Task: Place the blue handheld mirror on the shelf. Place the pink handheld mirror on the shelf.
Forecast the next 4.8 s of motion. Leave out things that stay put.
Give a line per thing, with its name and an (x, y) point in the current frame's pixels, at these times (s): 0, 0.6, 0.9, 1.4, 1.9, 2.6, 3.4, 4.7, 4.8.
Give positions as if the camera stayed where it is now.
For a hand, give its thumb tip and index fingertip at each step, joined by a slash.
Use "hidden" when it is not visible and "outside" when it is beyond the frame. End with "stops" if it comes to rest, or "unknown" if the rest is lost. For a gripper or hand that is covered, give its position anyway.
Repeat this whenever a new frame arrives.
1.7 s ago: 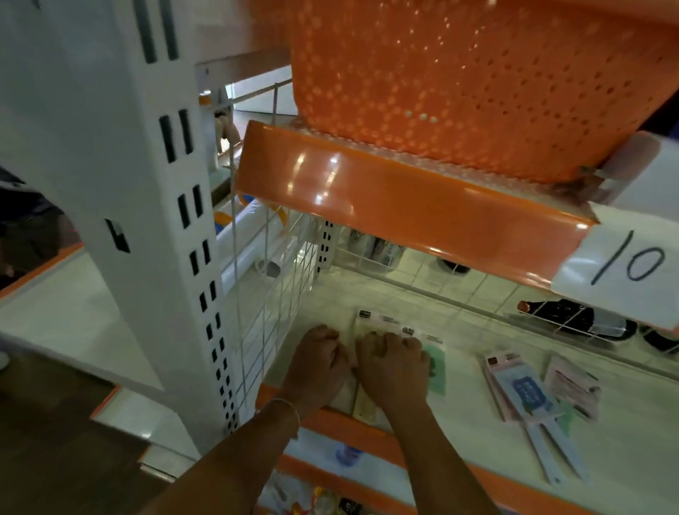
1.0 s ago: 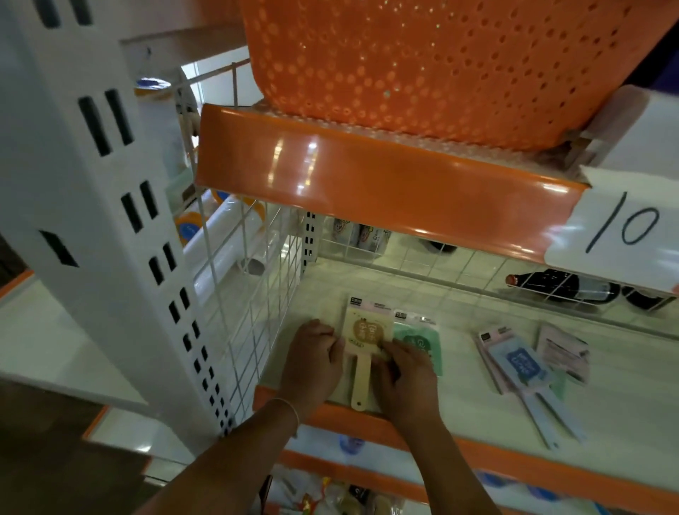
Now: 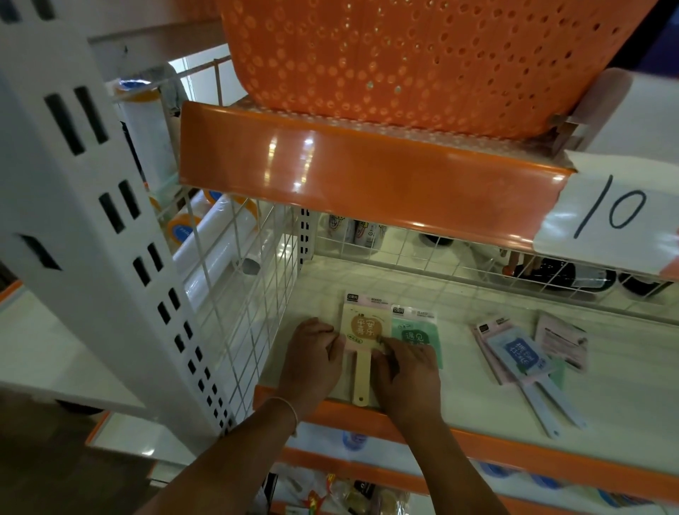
blue handheld mirror: (525, 362) (525, 362) (525, 362) (525, 358) (561, 370) (494, 350) (469, 351) (475, 358) (474, 357)
left hand: (340, 336)/(338, 339) (340, 334)/(341, 344) (338, 334)/(337, 325) (493, 359)/(482, 338) (519, 384)/(510, 371) (437, 334)/(432, 318) (341, 341)/(334, 323) (357, 340)/(344, 322) (357, 339)/(345, 321)
right hand: (378, 356)/(382, 343) (380, 354)/(384, 348) (444, 355)/(444, 345) (511, 380)/(529, 362) (525, 375)/(546, 357) (464, 357)/(478, 342) (470, 365)/(472, 358) (458, 372)/(458, 356) (458, 371)/(458, 356)

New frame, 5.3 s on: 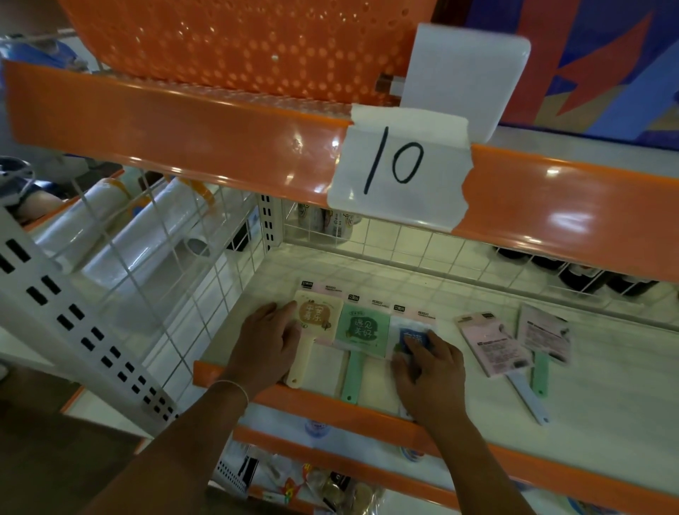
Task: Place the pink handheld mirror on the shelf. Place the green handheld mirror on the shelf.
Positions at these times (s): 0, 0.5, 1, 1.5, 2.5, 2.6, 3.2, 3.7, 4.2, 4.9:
green handheld mirror: (544, 340) (544, 340) (546, 332) (552, 346) (390, 337) (380, 333) (370, 328) (359, 327) stops
left hand: (296, 323)/(293, 306) (297, 322)/(291, 300) (425, 348)/(418, 319) (485, 379)/(471, 348) (363, 304)/(376, 309) (355, 302)/(370, 312) (284, 292)/(288, 287) (290, 316)/(288, 310) stops
right hand: (399, 356)/(406, 345) (432, 343)/(438, 336) (517, 337)/(552, 337) (531, 342)/(566, 337) (376, 368)/(376, 331) (373, 353)/(377, 323) (384, 329)/(399, 315) (370, 343)/(377, 337) (369, 347)/(373, 342) (372, 348)/(373, 341)

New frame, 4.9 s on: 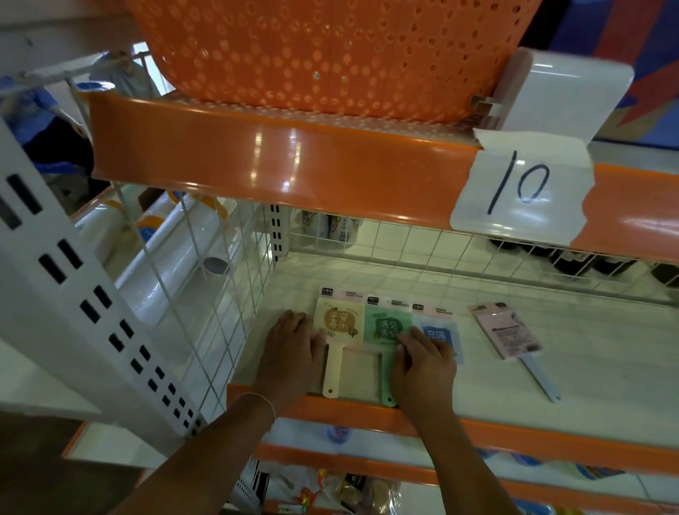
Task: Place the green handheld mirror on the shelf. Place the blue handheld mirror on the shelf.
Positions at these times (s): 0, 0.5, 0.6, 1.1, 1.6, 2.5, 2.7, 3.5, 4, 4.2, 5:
blue handheld mirror with pink-backed packaging: (510, 336) (510, 336) (510, 336) (507, 334) (542, 343) (480, 327) (477, 325) (439, 339) stops
left hand: (321, 330)/(311, 321) (319, 327)/(308, 312) (324, 326)/(314, 311) (445, 330)/(430, 311) (523, 360)/(508, 336) (461, 316)/(459, 311) (440, 303)/(432, 298) (339, 322)/(323, 307) (332, 326)/(315, 309) (330, 330)/(314, 312) (330, 328)/(320, 312)
right hand: (402, 350)/(400, 342) (412, 346)/(408, 333) (429, 343)/(424, 332) (514, 361)/(523, 348) (565, 372)/(562, 356) (505, 339)/(503, 320) (495, 335)/(497, 316) (451, 355)/(453, 362) (448, 356)/(450, 346) (447, 356)/(450, 346) (442, 356)/(452, 343)

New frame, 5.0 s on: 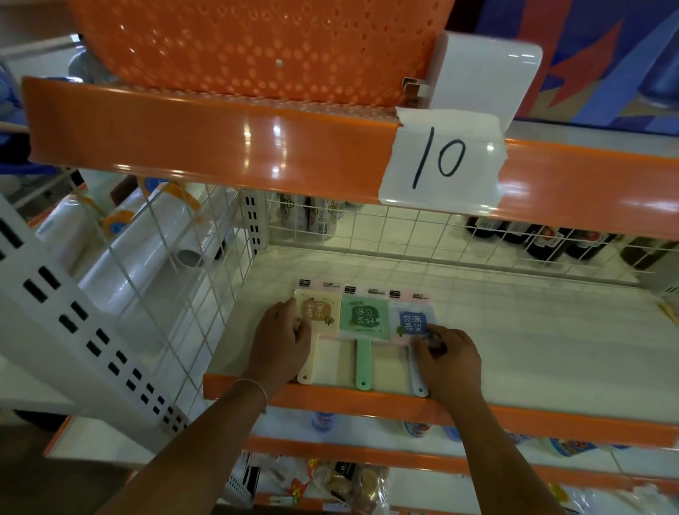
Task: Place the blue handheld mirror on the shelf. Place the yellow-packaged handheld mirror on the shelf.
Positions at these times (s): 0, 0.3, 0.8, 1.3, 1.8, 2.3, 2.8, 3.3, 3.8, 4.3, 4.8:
yellow-packaged round mirror: outside outside outside outside outside outside outside (629, 365) (543, 358) (510, 355) (545, 359)
left hand: (306, 316)/(297, 302) (307, 315)/(298, 297) (305, 315)/(293, 296) (384, 326)/(382, 315) (550, 363)/(535, 344) (662, 381)/(627, 362) (669, 382)/(629, 363) (620, 369)/(614, 349) (553, 335)/(536, 338) (508, 332)/(513, 333) (533, 336)/(540, 332)
right hand: (417, 340)/(427, 329) (426, 337)/(431, 330) (439, 334)/(436, 326) (461, 337)/(455, 333) (591, 370)/(584, 363) outside outside (676, 369)/outside (590, 369)/(587, 341) (555, 351)/(555, 342) (576, 339)/(538, 339)

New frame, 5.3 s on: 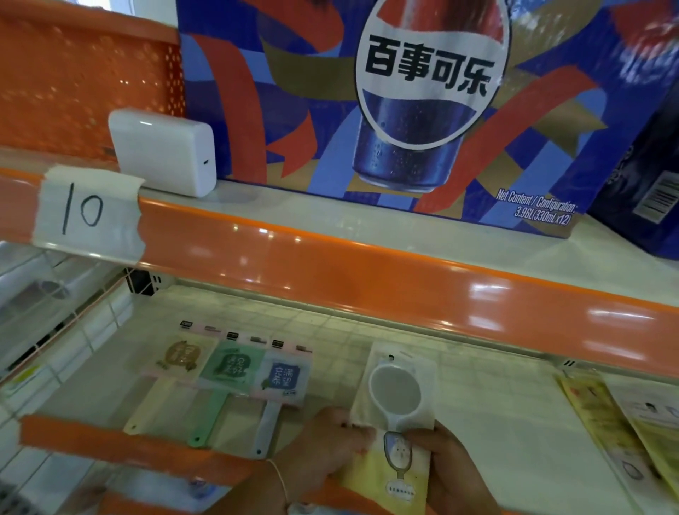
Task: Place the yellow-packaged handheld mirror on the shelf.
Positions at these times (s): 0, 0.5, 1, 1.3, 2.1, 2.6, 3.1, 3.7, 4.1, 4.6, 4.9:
yellow-packaged round mirror: (394, 427) (390, 428) (355, 409) (345, 404) (333, 408) (337, 412) (334, 406) stops
yellow-packaged round mirror: (658, 433) (658, 433) (658, 433) (658, 433) (658, 433) (658, 433) (658, 433) (662, 437) (674, 445) (524, 430) (490, 440)
left hand: (378, 432)/(371, 439) (374, 451)/(368, 421) (323, 402)/(312, 413) (274, 400)/(273, 406) (277, 414)/(272, 418) (279, 416)/(274, 415) (426, 402)/(424, 396) (604, 439)/(585, 406) (588, 435)/(568, 411) (498, 383)/(510, 386) (476, 389)/(473, 409)
right hand: (402, 433)/(380, 409) (391, 398)/(389, 402) (370, 396)/(375, 387) (349, 405)/(353, 383) (322, 417)/(336, 401) (372, 405)/(364, 413) (473, 417)/(469, 406) (642, 457)/(677, 446) (665, 449)/(655, 450) (589, 414)/(582, 427) (527, 419)/(515, 411)

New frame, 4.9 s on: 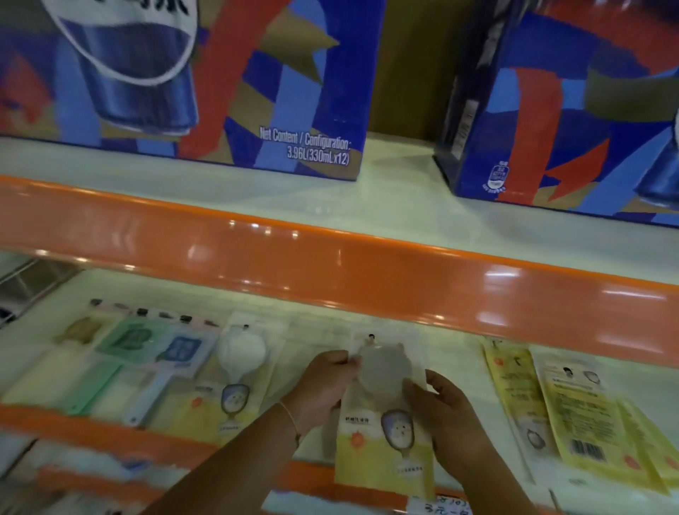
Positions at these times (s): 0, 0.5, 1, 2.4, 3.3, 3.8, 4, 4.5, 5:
yellow-packaged round mirror: (384, 409) (324, 394) (294, 384) (287, 392) (300, 389) stops
yellow-packaged round mirror: (582, 414) (582, 414) (582, 414) (582, 414) (580, 407) (578, 406) (583, 406) (469, 407) (376, 411)
left hand: (363, 357)/(362, 377) (283, 364)/(284, 343) (245, 417)/(253, 386) (240, 411)/(251, 384) (474, 409)/(471, 377) (524, 410)/(515, 378) (525, 404)/(515, 377) (433, 359)/(447, 369) (359, 359)/(355, 364)
right hand: (405, 385)/(399, 378) (344, 366)/(358, 358) (296, 378)/(308, 360) (309, 377)/(305, 379) (536, 417)/(570, 402) (571, 428)/(562, 430) (576, 414)/(570, 417) (522, 391)/(526, 421) (384, 395)/(396, 365)

